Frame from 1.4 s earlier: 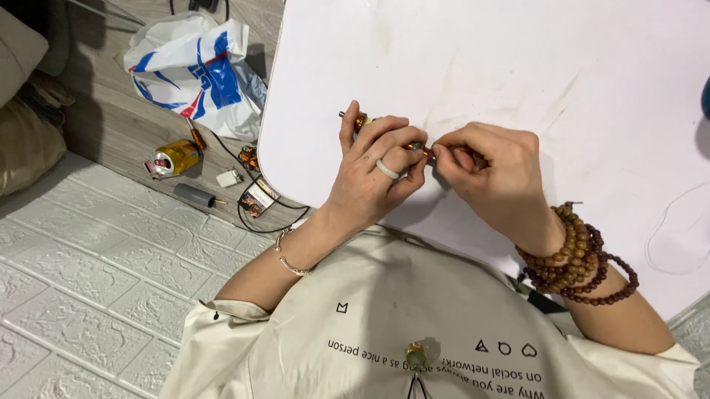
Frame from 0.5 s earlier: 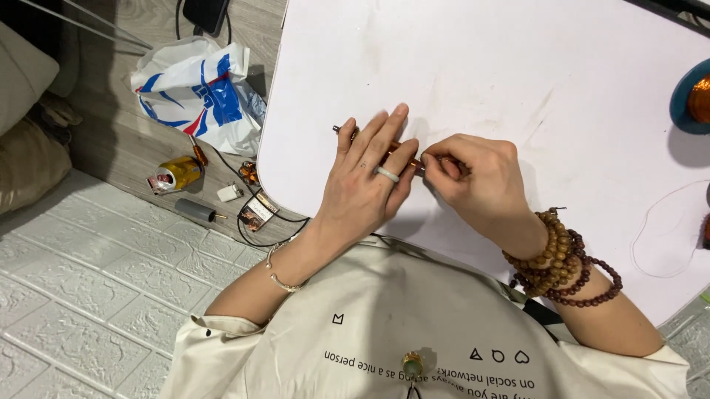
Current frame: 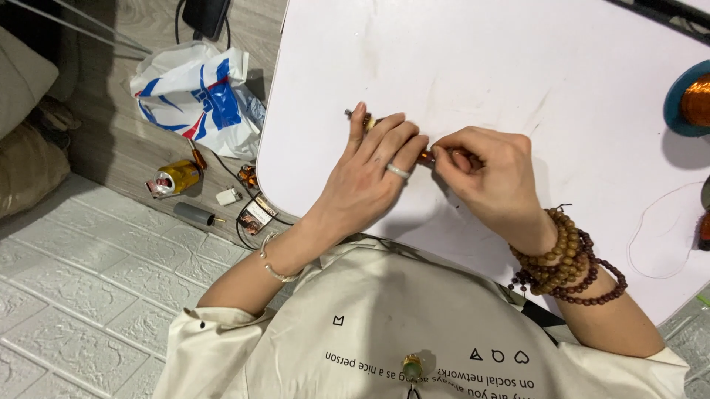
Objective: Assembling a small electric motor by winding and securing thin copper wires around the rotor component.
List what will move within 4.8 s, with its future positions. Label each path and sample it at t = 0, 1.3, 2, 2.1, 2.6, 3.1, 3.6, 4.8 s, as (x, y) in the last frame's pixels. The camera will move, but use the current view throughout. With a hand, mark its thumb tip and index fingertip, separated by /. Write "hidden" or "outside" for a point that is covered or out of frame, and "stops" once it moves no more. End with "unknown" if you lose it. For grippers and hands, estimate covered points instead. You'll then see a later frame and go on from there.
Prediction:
copper-wound motor rotor: (392, 137) (401, 114) (400, 113) (400, 113) (401, 114) (397, 116) (396, 117) (389, 127)
left hand: (412, 153)/(426, 131) (432, 141)/(443, 106) (430, 139)/(445, 108) (430, 141)/(444, 108) (429, 143)/(444, 112) (425, 140)/(437, 119) (425, 142)/(437, 118) (417, 152)/(423, 139)
right hand: (435, 149)/(436, 153) (447, 129)/(446, 129) (449, 130)/(448, 129) (449, 131)/(448, 131) (449, 133)/(448, 133) (442, 136)/(442, 137) (448, 142)/(446, 142) (432, 149)/(432, 148)

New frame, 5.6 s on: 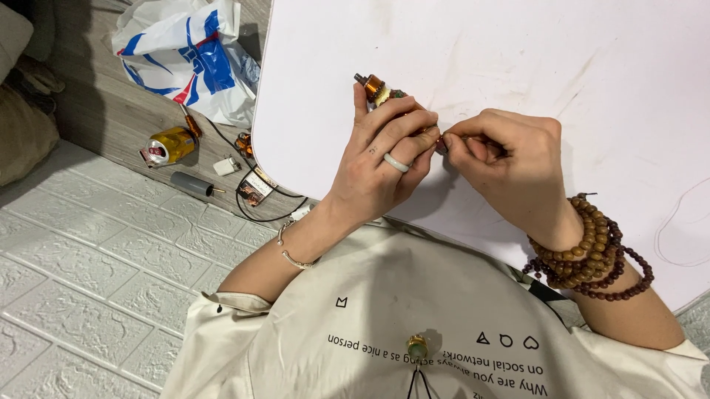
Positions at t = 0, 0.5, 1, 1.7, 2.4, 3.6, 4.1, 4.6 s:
left hand: (430, 143)/(436, 136) (431, 146)/(435, 141) (428, 147)/(442, 130) (426, 149)/(439, 129) (426, 145)/(437, 127) (424, 150)/(433, 132) (419, 153)/(429, 135) (417, 154)/(425, 146)
right hand: (452, 139)/(451, 141) (451, 145)/(448, 143) (449, 149)/(447, 142) (448, 147)/(449, 147) (445, 145)/(445, 145) (442, 144)/(442, 144) (437, 150)/(437, 149) (437, 150)/(435, 148)

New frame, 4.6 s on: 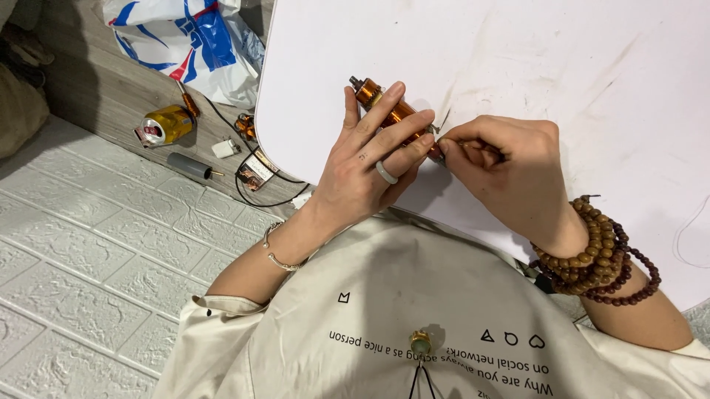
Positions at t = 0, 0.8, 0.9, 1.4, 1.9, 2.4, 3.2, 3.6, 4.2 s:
copper-wound motor rotor: (398, 119) (397, 116) (396, 117) (395, 118) (391, 119) (398, 117) (419, 89) (414, 91) (415, 94)
left hand: (423, 151)/(433, 143) (422, 151)/(430, 144) (423, 147)/(429, 143) (424, 150)/(424, 150) (423, 147)/(423, 139) (411, 147)/(436, 115) (438, 129)/(456, 101) (438, 135)/(450, 104) (427, 129)/(453, 105)
right hand: (446, 148)/(445, 146) (445, 146)/(443, 145) (445, 147)/(441, 145) (442, 148)/(439, 146) (438, 152)/(435, 149) (442, 150)/(442, 146) (467, 120)/(464, 123) (461, 124)/(461, 126) (460, 125)/(458, 125)

